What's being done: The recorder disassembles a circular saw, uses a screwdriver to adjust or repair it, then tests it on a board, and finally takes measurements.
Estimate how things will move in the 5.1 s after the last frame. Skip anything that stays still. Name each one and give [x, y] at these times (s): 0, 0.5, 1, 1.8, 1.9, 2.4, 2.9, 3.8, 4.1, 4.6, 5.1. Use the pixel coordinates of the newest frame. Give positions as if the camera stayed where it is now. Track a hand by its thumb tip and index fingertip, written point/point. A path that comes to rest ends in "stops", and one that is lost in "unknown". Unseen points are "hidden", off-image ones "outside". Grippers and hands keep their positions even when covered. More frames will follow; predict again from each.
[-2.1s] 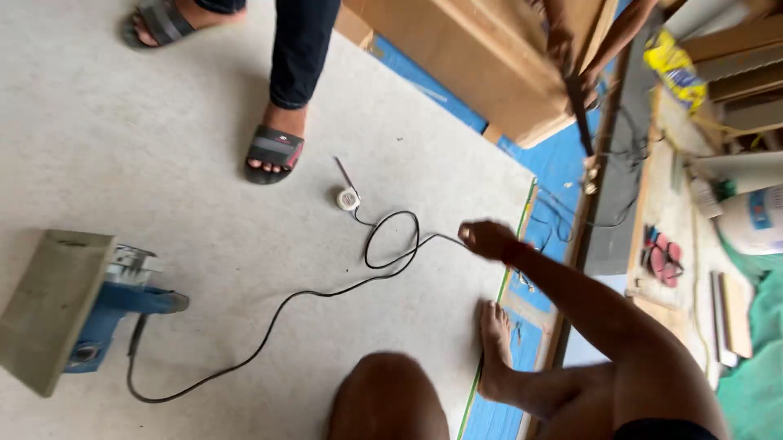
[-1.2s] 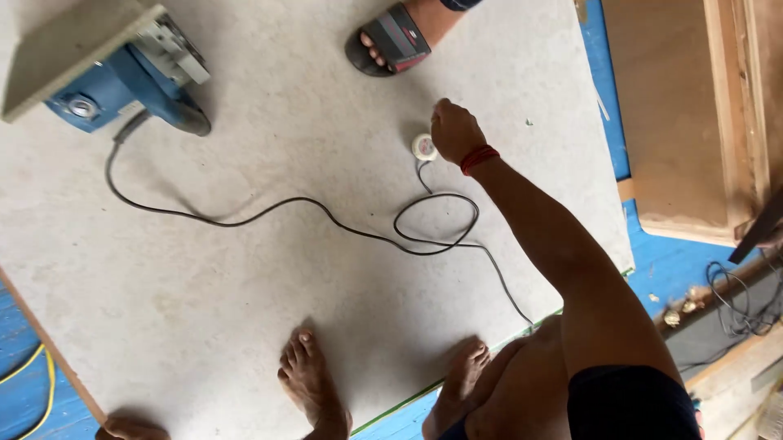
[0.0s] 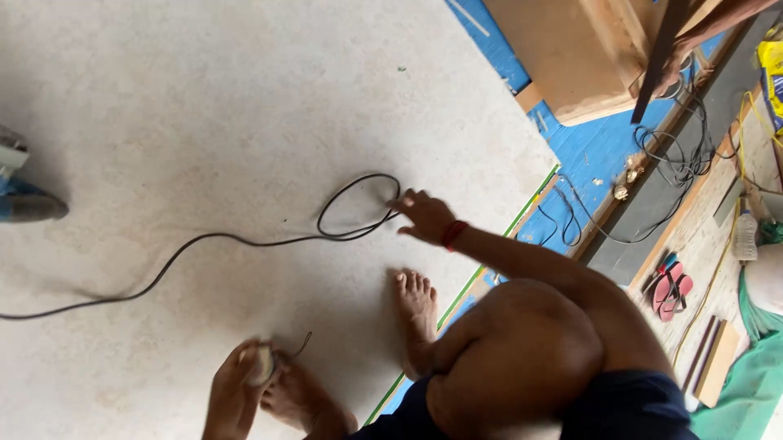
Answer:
blue and white tape measure: [261, 364] [254, 316] [378, 264] [317, 318] [326, 317] [339, 319] [330, 319] [348, 324] [350, 324] [350, 322] [370, 299]
light purple pen: hidden hidden [405, 240] [526, 109] [518, 109] [508, 140] [502, 155] [423, 226] [423, 227] [399, 236] [401, 233]
black power cord: [294, 241] [352, 392] [255, 339] stops
left hand: [248, 351]/[261, 340] [280, 324]/[280, 325] [422, 258]/[394, 227] [339, 306]/[324, 303] [348, 303]/[333, 302] [346, 295]/[335, 299] [346, 295]/[330, 301] [353, 306]/[344, 304] [352, 304]/[344, 301] [355, 305]/[343, 301] [372, 279]/[362, 279]
right hand: [400, 227]/[393, 205] [378, 306]/[387, 276] [403, 250]/[404, 247] [512, 110]/[513, 110] [510, 108]/[511, 107] [506, 138]/[506, 132] [498, 155]/[491, 158] [421, 210]/[422, 230] [419, 222]/[418, 230] [399, 237]/[399, 231] [400, 236]/[398, 227]

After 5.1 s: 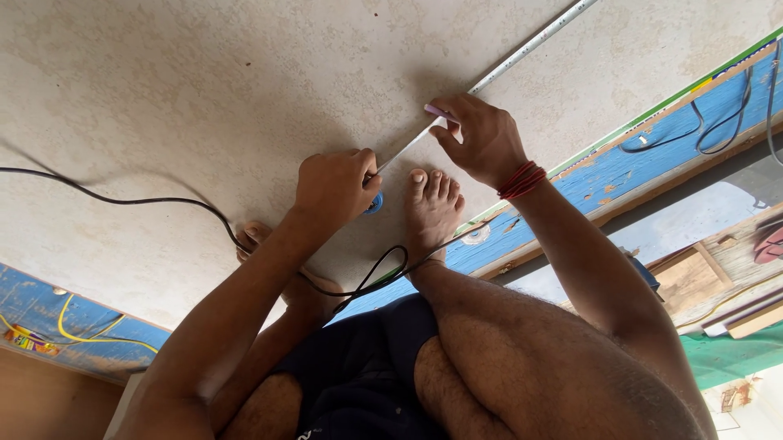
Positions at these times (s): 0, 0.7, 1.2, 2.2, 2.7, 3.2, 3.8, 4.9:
blue and white tape measure: [373, 203] [378, 204] [377, 203] [376, 203] [377, 204] [376, 205] [486, 80] [486, 80]
light purple pen: [440, 114] [457, 157] [450, 162] [452, 160] [457, 148] [443, 150] stops
left hand: [379, 178]/[365, 176] [377, 172]/[368, 172] [378, 171]/[370, 172] [378, 173]/[369, 173] [375, 171]/[369, 172] [377, 173]/[367, 171] [350, 124]/[418, 111] [390, 166]/[495, 181]
right hand: [432, 126]/[434, 109] [433, 158]/[439, 152] [422, 160]/[430, 152] [416, 169]/[433, 155] [426, 146]/[430, 143] [416, 134]/[418, 133] [417, 140]/[424, 128] [421, 135]/[419, 135]

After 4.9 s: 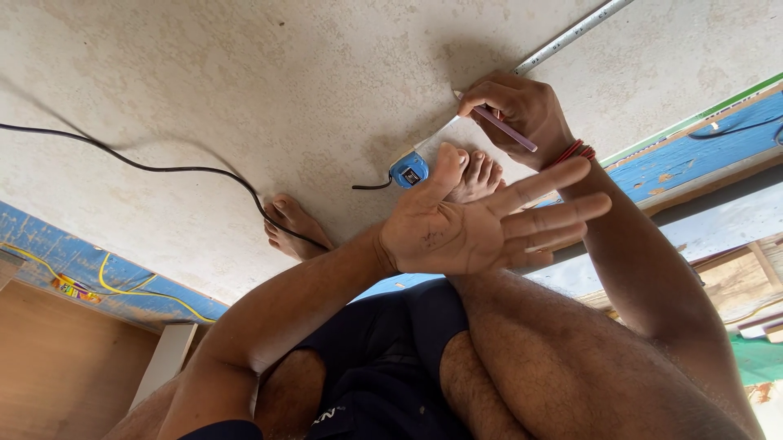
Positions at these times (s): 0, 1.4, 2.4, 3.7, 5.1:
blue and white tape measure: [410, 171] [413, 178] [388, 187] stops
light purple pen: [499, 123] [498, 120] [513, 128] [505, 133] [497, 148]
left hand: [440, 145]/[560, 168] [424, 147]/[411, 137] [399, 158]/[393, 148] stops
right hand: [468, 107]/[467, 108] [474, 97]/[469, 103] [483, 119]/[484, 115] [476, 123]/[482, 118] [461, 140]/[473, 127]

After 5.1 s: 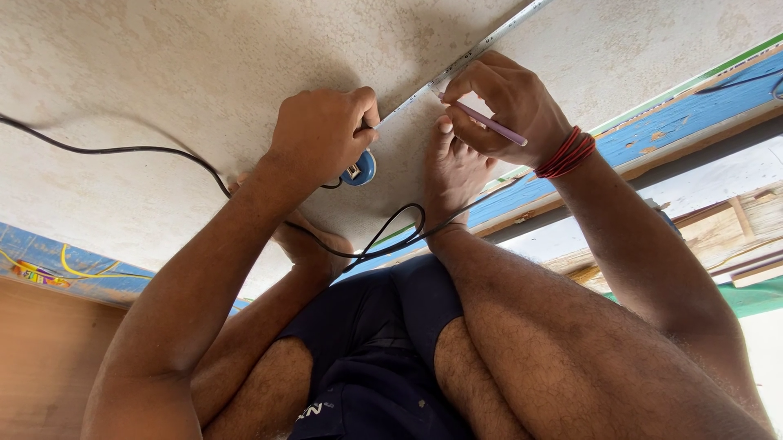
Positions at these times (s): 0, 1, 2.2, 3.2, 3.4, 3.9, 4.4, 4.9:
light purple pen: [483, 121] [479, 118] [499, 111] [480, 126] [478, 123] [477, 124] [479, 120] [479, 115]
right hand: [443, 113]/[457, 97] [440, 116]/[455, 106] [465, 104]/[470, 103] [442, 119]/[454, 113] [440, 120]/[450, 110] [441, 122]/[451, 112] [440, 116]/[451, 109] [438, 114]/[452, 104]

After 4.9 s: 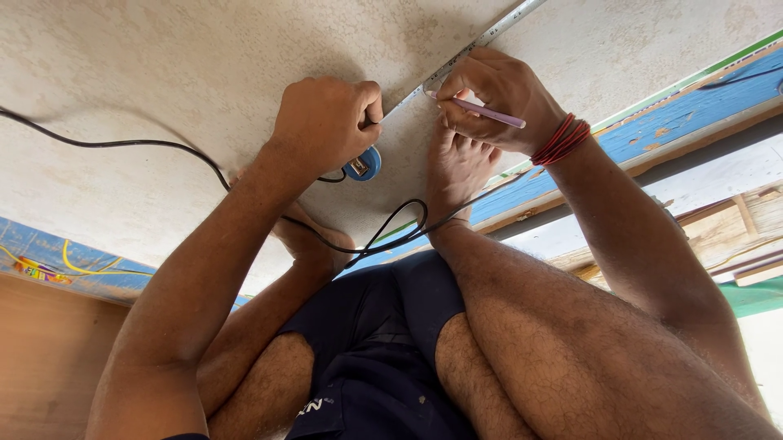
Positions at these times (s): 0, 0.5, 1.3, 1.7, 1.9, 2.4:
light purple pen: [478, 109] [490, 105] [601, 20] [567, 67] [506, 116] [475, 113]
right hand: [438, 107]/[451, 98] [445, 106]/[456, 98] outside [533, 19]/[523, 29] [476, 89]/[471, 80] [449, 106]/[453, 98]

